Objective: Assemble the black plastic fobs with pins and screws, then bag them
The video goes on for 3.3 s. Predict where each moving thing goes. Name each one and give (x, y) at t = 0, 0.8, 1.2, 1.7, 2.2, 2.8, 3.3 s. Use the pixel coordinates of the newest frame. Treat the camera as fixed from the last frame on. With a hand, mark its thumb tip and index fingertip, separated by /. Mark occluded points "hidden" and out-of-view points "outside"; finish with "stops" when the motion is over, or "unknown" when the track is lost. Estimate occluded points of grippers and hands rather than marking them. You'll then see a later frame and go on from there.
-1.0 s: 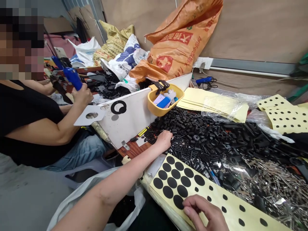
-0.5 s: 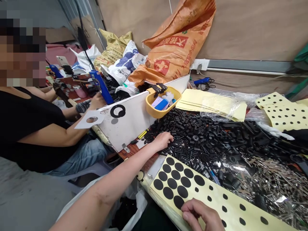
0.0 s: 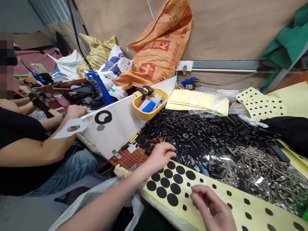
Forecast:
black round adhesive pad: (192, 189) (225, 193) (218, 187) (212, 175) (203, 178) (206, 181) (200, 188)
small black plastic fob part: hidden hidden (186, 144) (195, 169) (198, 168) (192, 174) (194, 187)
left hand: (174, 155)/(177, 157) (192, 145)/(190, 142) (189, 146)/(190, 145) (197, 168)/(198, 163) (196, 172)/(204, 168) (193, 173)/(191, 172) (199, 190)/(197, 185)
right hand: (195, 190)/(192, 185) (227, 194)/(221, 195) (221, 190)/(216, 185) (221, 180)/(219, 177) (206, 174)/(205, 172) (212, 179)/(211, 182) (207, 192)/(200, 186)

